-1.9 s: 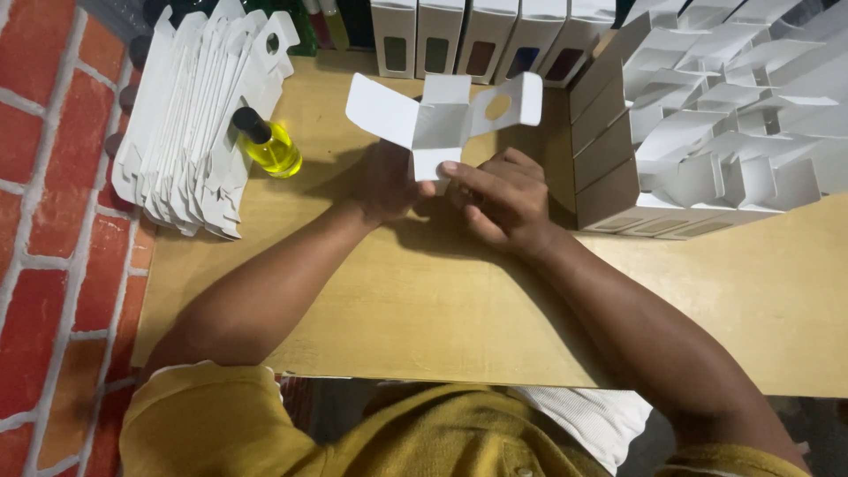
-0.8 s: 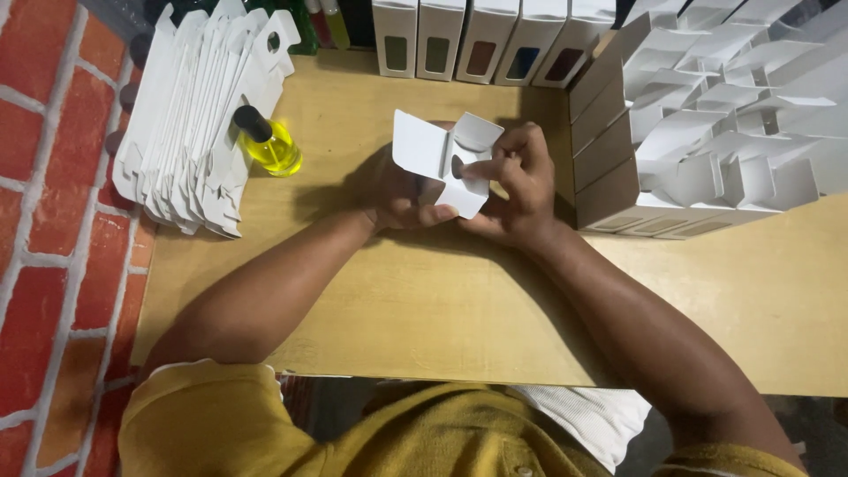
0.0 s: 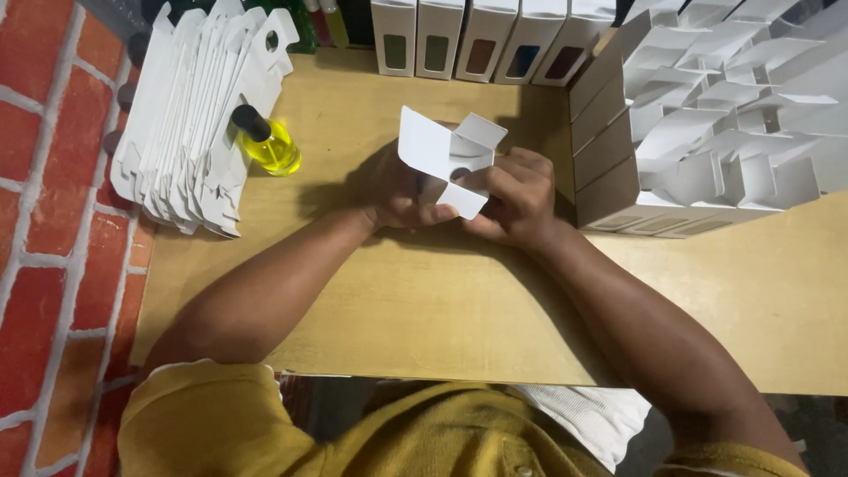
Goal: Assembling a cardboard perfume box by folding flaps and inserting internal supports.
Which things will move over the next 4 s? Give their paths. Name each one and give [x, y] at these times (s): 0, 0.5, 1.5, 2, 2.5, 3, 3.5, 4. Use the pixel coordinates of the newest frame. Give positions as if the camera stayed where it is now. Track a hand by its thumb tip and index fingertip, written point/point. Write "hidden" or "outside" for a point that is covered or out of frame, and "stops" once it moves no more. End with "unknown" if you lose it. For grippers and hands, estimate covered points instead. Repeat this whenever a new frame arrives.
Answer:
white cardboard perfume box with window: [450, 170] [451, 171] [454, 165] [444, 169] [440, 162] [436, 157] [438, 160] [445, 163]
left hand: [460, 213]/[443, 171] [459, 221]/[458, 158] [452, 214]/[465, 140] [441, 201]/[464, 114] [447, 152]/[435, 135] [429, 129]/[468, 127] [429, 131]/[468, 112] [436, 149]/[459, 134]
right hand: [454, 222]/[455, 180] [453, 224]/[465, 191] [455, 209]/[459, 184] [456, 202]/[461, 159] [467, 180]/[476, 116] [440, 196]/[488, 124] [440, 185]/[451, 144] [469, 219]/[529, 110]

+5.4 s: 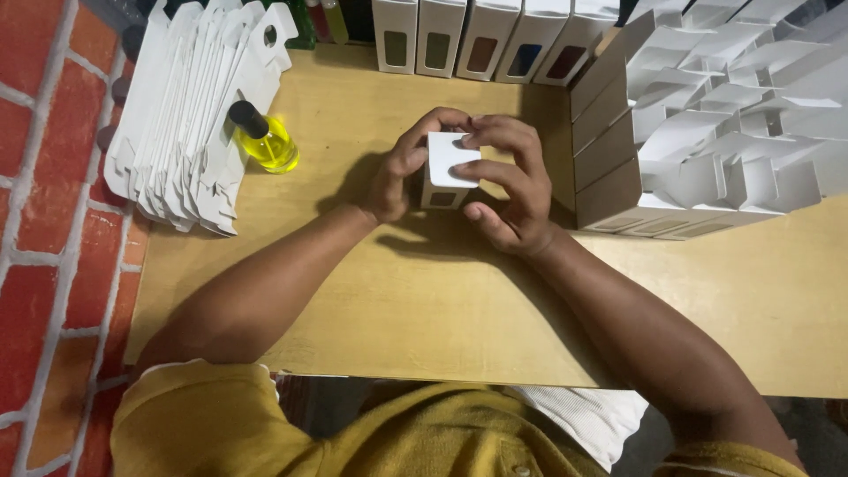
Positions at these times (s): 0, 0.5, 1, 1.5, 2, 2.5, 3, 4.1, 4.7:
left hand: [416, 154]/[473, 118] [436, 186]/[472, 127] [438, 171]/[472, 129] [429, 176]/[474, 125] [432, 177]/[478, 134] [412, 181]/[477, 129] [433, 175]/[477, 121] [436, 180]/[474, 129] [439, 184]/[473, 127]
right hand: [470, 211]/[455, 169] [469, 185]/[463, 156] [469, 185]/[483, 130] [472, 192]/[476, 170] [475, 180]/[466, 159] [474, 183]/[461, 166] [471, 182]/[458, 166] [485, 183]/[466, 161] [471, 193]/[467, 167]

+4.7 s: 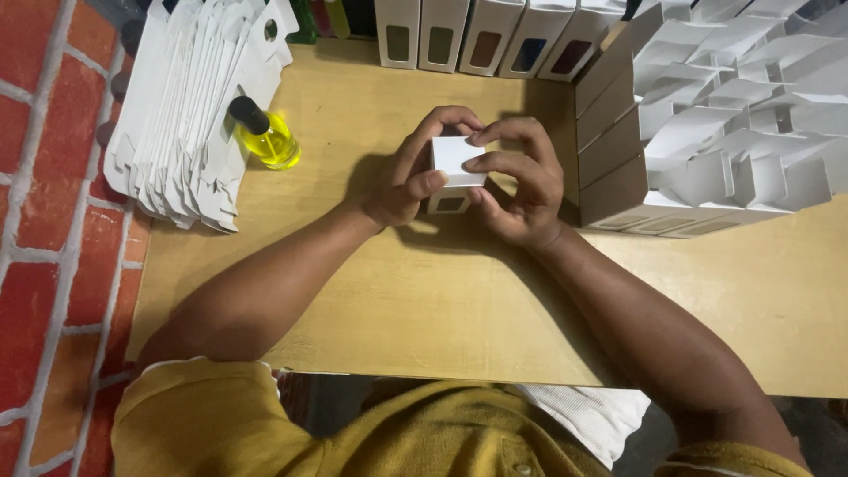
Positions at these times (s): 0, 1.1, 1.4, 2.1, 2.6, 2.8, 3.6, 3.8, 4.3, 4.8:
left hand: [441, 181]/[475, 123] [438, 175]/[476, 118] [431, 175]/[476, 119] [435, 158]/[473, 114] [440, 162]/[473, 119] [444, 161]/[472, 118] [441, 161]/[470, 117] [442, 164]/[471, 120] stops
right hand: [473, 190]/[469, 164] [462, 183]/[459, 163] [460, 184]/[458, 164] [462, 174]/[465, 158] stops

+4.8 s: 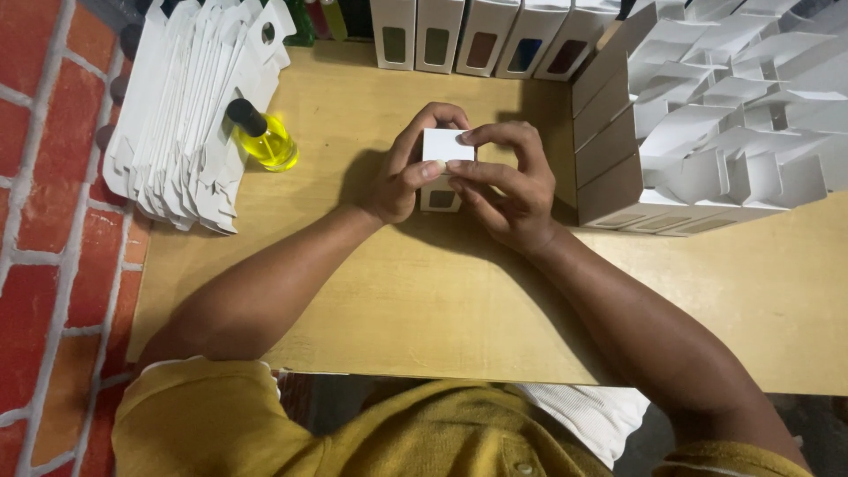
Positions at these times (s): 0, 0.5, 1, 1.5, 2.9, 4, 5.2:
white cardboard perfume box with window: [445, 172] [445, 172] [445, 172] [446, 171] [411, 83] [337, 16] [348, 13]
left hand: [438, 169]/[467, 122] [440, 171]/[468, 124] [440, 171]/[469, 122] [435, 174]/[464, 119] [420, 119]/[407, 78] [455, 140]/[447, 125] [468, 163]/[469, 151]
right hand: [458, 176]/[450, 165] [456, 178]/[451, 168] [455, 180]/[449, 169] [459, 177]/[451, 163] [415, 88]/[431, 5] [335, 10]/outside [478, 206]/[486, 189]

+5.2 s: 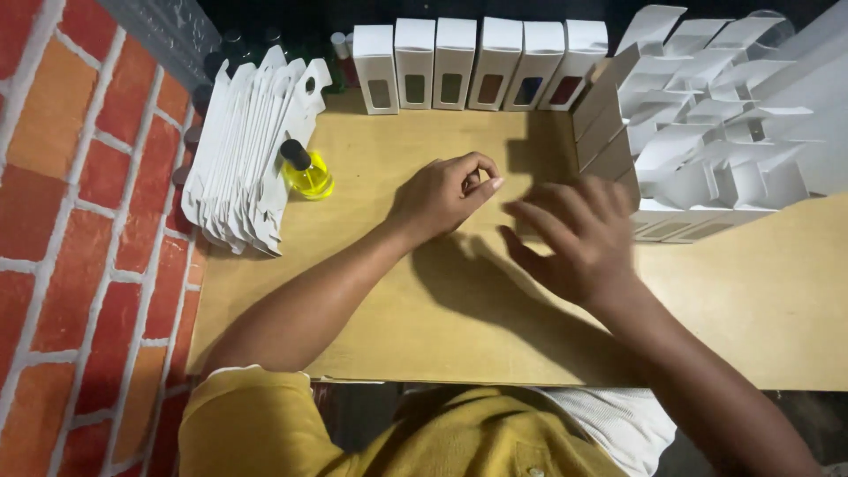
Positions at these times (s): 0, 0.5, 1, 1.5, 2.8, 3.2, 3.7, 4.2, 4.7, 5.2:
white cardboard perfume box with window: [639, 201] [646, 198] [508, 168] [501, 167] [510, 163] [505, 155] [508, 158] [510, 158] [510, 160] [492, 144]
left hand: [493, 190]/[493, 180] [506, 183]/[499, 187] [517, 219]/[484, 145] [513, 199]/[493, 135] [504, 200]/[476, 142] [498, 177]/[475, 145] [499, 179]/[480, 149] [499, 179]/[481, 154] [499, 180]/[484, 154] [488, 169]/[457, 123]
right hand: [505, 225]/[513, 210] [640, 198]/[642, 214] [500, 175]/[505, 186] [504, 188]/[529, 126] [542, 164]/[536, 155] [508, 179]/[495, 155] [492, 191]/[493, 170] [490, 197]/[492, 164] [486, 195]/[493, 167] [503, 189]/[510, 146]

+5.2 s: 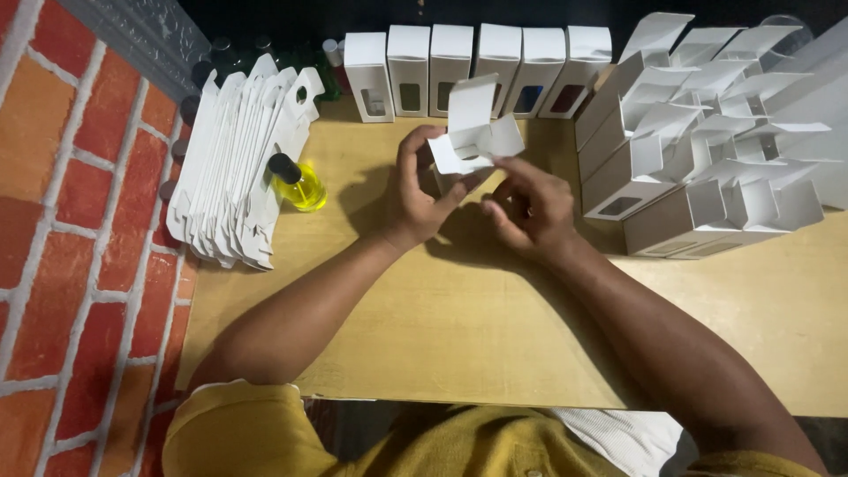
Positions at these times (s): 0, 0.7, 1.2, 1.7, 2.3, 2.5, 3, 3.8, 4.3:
white cardboard perfume box with window: [469, 162] [489, 176] [489, 175] [491, 176] [479, 179] stops
left hand: [471, 182]/[438, 135] [477, 204]/[449, 142] [484, 200]/[444, 131] [486, 199]/[474, 146] [483, 204]/[467, 161] [481, 203]/[465, 161] [481, 201]/[476, 170] [486, 204]/[475, 166] [475, 210]/[462, 155]
right hand: [489, 201]/[495, 158] [513, 201]/[544, 115] [507, 187]/[559, 114] [510, 189]/[538, 135] [495, 204]/[490, 160] [497, 197]/[490, 160] [498, 202]/[531, 133] [513, 207]/[492, 173] [509, 190]/[495, 173]

